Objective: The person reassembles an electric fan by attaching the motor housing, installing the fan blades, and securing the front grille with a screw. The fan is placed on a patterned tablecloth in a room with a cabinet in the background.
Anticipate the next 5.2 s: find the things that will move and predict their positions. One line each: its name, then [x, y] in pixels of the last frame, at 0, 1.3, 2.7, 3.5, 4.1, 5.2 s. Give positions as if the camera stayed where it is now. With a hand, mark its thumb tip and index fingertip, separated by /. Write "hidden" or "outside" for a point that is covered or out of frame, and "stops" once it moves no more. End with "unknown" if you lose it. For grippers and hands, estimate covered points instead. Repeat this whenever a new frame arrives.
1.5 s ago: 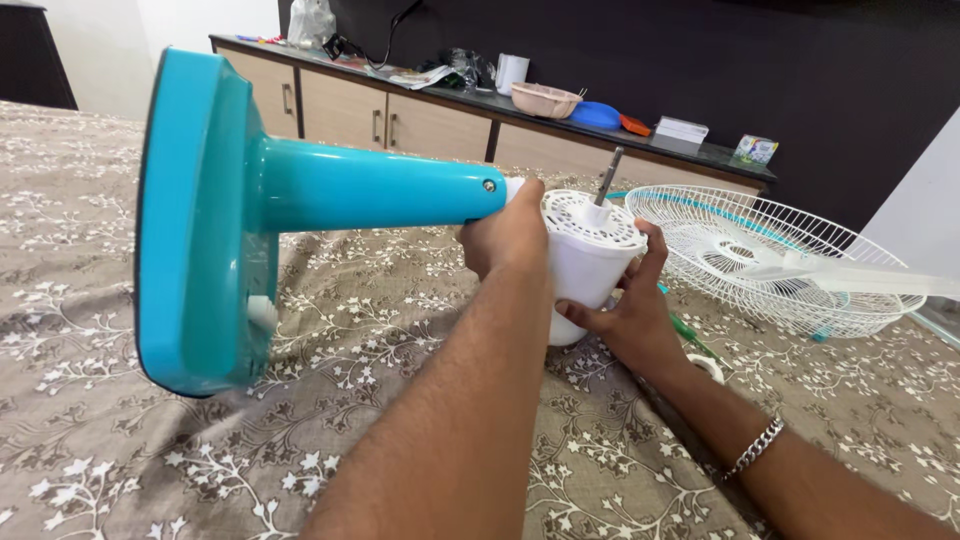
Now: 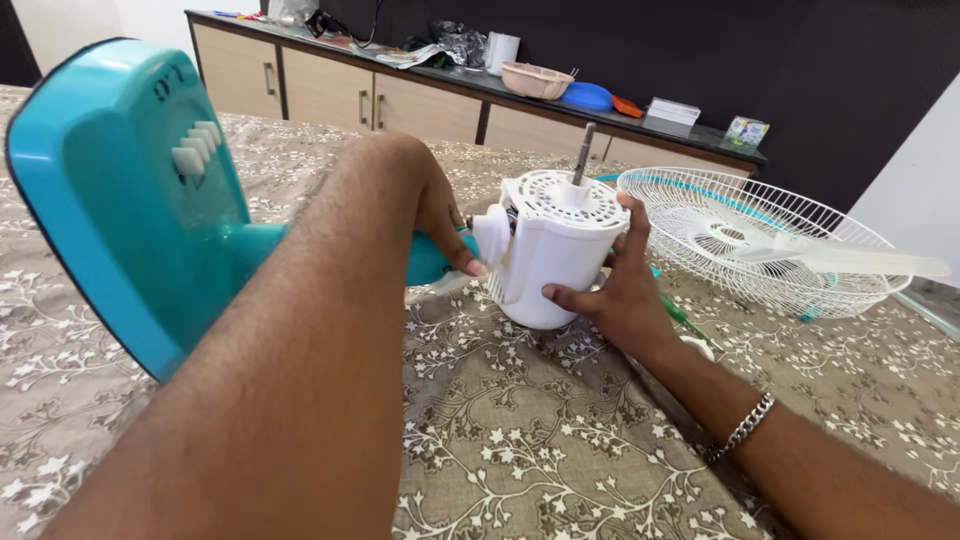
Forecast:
teal table fan body with white motor housing: [278, 252] [302, 258] [292, 261] [286, 259] [303, 254] [333, 228]
left hand: [471, 274]/[455, 227] [603, 242]/[551, 190] [571, 267]/[534, 179] [526, 265]/[495, 200] [589, 236]/[535, 187] [565, 177]/[513, 131]
right hand: [547, 292]/[627, 194] [555, 289]/[623, 193] [551, 291]/[613, 198] [530, 295]/[589, 192] [531, 294]/[572, 219] [543, 276]/[607, 186]

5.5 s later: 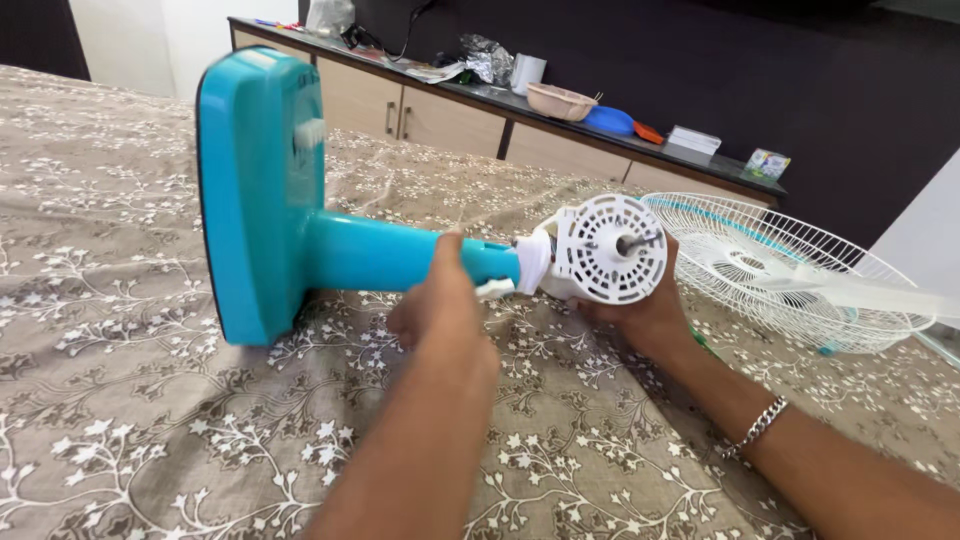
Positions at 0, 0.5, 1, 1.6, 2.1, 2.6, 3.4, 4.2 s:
teal table fan body with white motor housing: [372, 255] [356, 218] [359, 223] [364, 220] stops
translucent three-blade fan propeller: [807, 282] [807, 282] [807, 282] [807, 282] [807, 282] [810, 258] [824, 153] [649, 229]
left hand: [451, 230]/[409, 288] [428, 206]/[404, 221] [491, 264]/[472, 283] [569, 287]/[559, 189] [593, 289]/[554, 193] [593, 287]/[555, 194] [594, 289]/[558, 196] [584, 257]/[557, 195]
right hand: [570, 307]/[640, 223] [568, 308]/[632, 226] [574, 299]/[639, 225] [597, 291]/[649, 222] [603, 286]/[646, 214] [794, 239]/[831, 259] [819, 225]/[835, 198] [681, 314]/[689, 269]

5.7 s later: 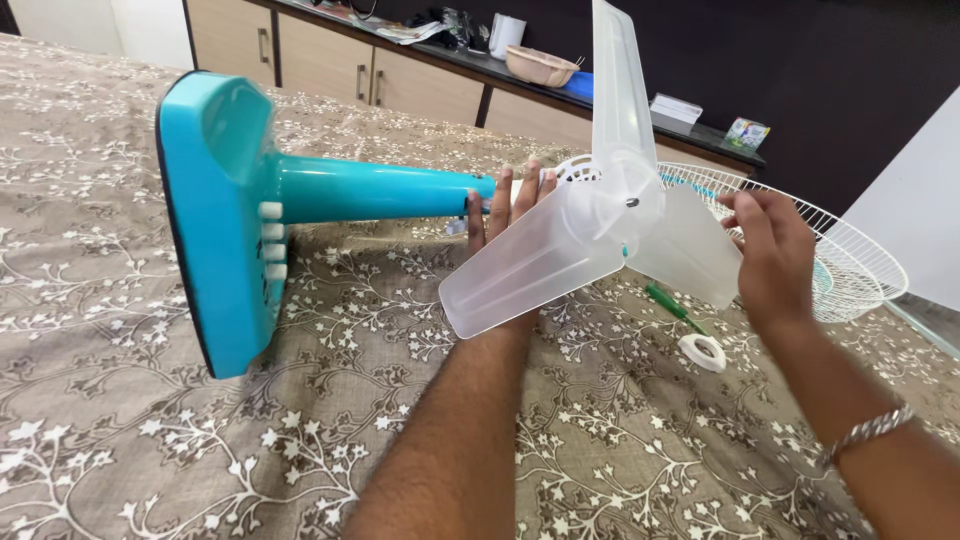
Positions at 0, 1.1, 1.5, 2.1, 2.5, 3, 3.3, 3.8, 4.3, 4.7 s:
teal table fan body with white motor housing: [342, 189] [354, 182] [359, 173] [365, 170] [364, 172] [362, 173] [370, 173] [362, 170] [359, 178] [358, 169]
left hand: [558, 221]/[547, 169] [551, 252]/[549, 206] [543, 255]/[528, 191] [664, 228]/[609, 164] [661, 196]/[600, 180] [656, 161]/[585, 152] [558, 184]/[523, 188] [406, 185]/[423, 218] [445, 247]/[475, 220] [571, 236]/[549, 219]
right hand: [724, 212]/[709, 205] [604, 245]/[594, 238] [633, 214]/[606, 220] [625, 237]/[605, 233] [617, 230]/[599, 224] [626, 221]/[611, 211] [628, 225]/[617, 199] [626, 219]/[613, 190] [619, 229]/[606, 193] [621, 231]/[610, 193]

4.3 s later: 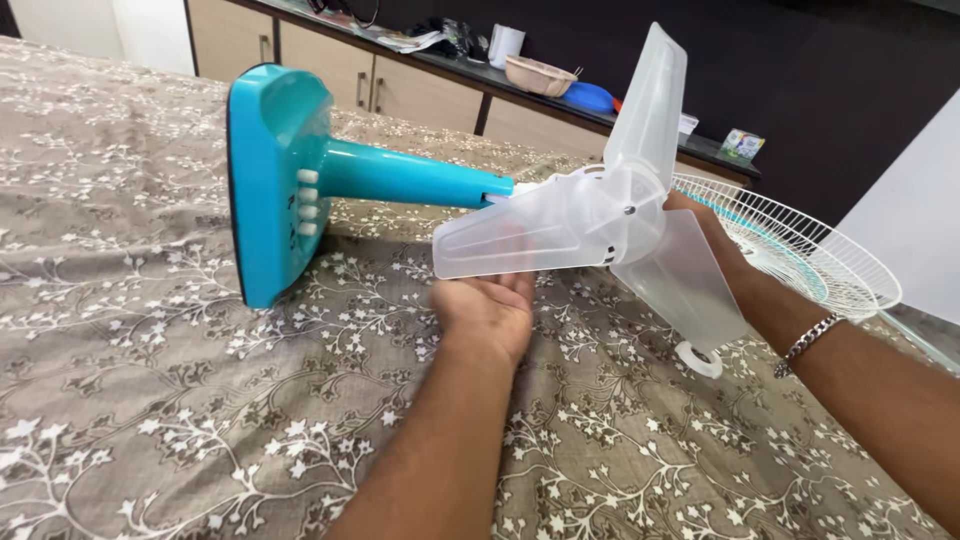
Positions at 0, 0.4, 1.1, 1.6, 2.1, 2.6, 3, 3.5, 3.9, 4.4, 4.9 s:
translucent three-blade fan propeller: [624, 212] [624, 212] [630, 220] [754, 95] [650, 153] [606, 164] [643, 160] stops
white wire rear fan grille: [758, 241] [758, 241] [758, 241] [758, 241] [758, 241] [758, 241] [742, 234] [758, 239] [762, 233] [811, 164] [737, 165]
left hand: [458, 245]/[488, 219] [584, 238]/[561, 221] [588, 249]/[575, 221] [581, 275]/[525, 236] [587, 268]/[534, 232] [587, 269]/[530, 235] [587, 267]/[528, 228] [594, 264]/[530, 228] [595, 268]/[527, 232] [586, 276]/[531, 219] [581, 266]/[533, 216]
right hand: [633, 232]/[620, 196] [633, 234]/[623, 197] [694, 271]/[672, 258] [773, 186]/[751, 183] [676, 152]/[675, 160] [651, 186]/[656, 189] [702, 266]/[704, 247] [784, 237]/[774, 242] [799, 250]/[818, 221] [885, 241]/[894, 197] unknown

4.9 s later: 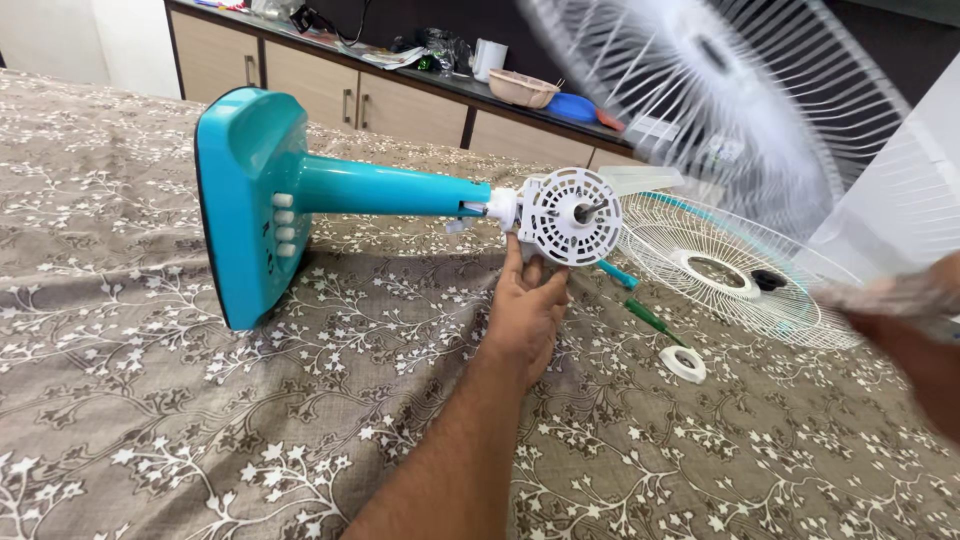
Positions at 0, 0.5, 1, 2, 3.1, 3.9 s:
white wire rear fan grille: [712, 182] [610, 189] [603, 149] [562, 160] [548, 168] [529, 181]
left hand: [564, 281]/[516, 234] [538, 219]/[555, 199] [502, 194]/[544, 197] [460, 198]/[513, 204] [423, 187]/[438, 177] [451, 223]/[459, 245]

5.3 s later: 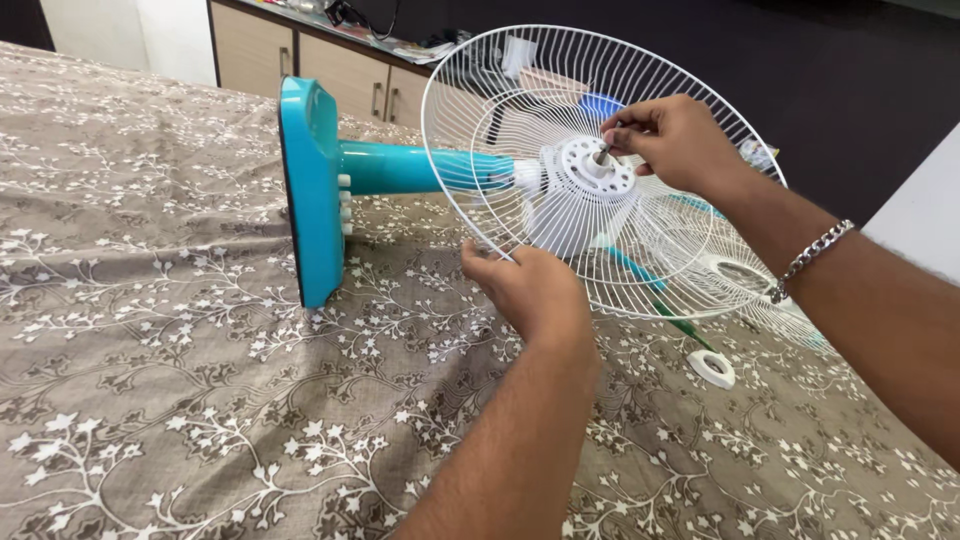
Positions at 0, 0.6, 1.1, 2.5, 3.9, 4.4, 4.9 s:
white wire rear fan grille: [595, 166] [603, 177] [608, 192] [605, 206] stops
white plastic lock ring: [711, 368] [711, 368] [711, 368] [711, 368] [711, 368] [723, 378] [770, 371]
left hand: [518, 259]/[477, 247] [568, 211]/[530, 158] [631, 196]/[619, 161] [624, 190]/[625, 185] [621, 206]/[621, 186] [624, 209]/[615, 196] [627, 208]/[611, 193]
right hand: [618, 137]/[609, 136] [624, 147]/[616, 141] [642, 157]/[646, 150] [800, 246]/[779, 252] [732, 355]/[718, 336] [713, 393]/[724, 375] [759, 387]/[768, 355]

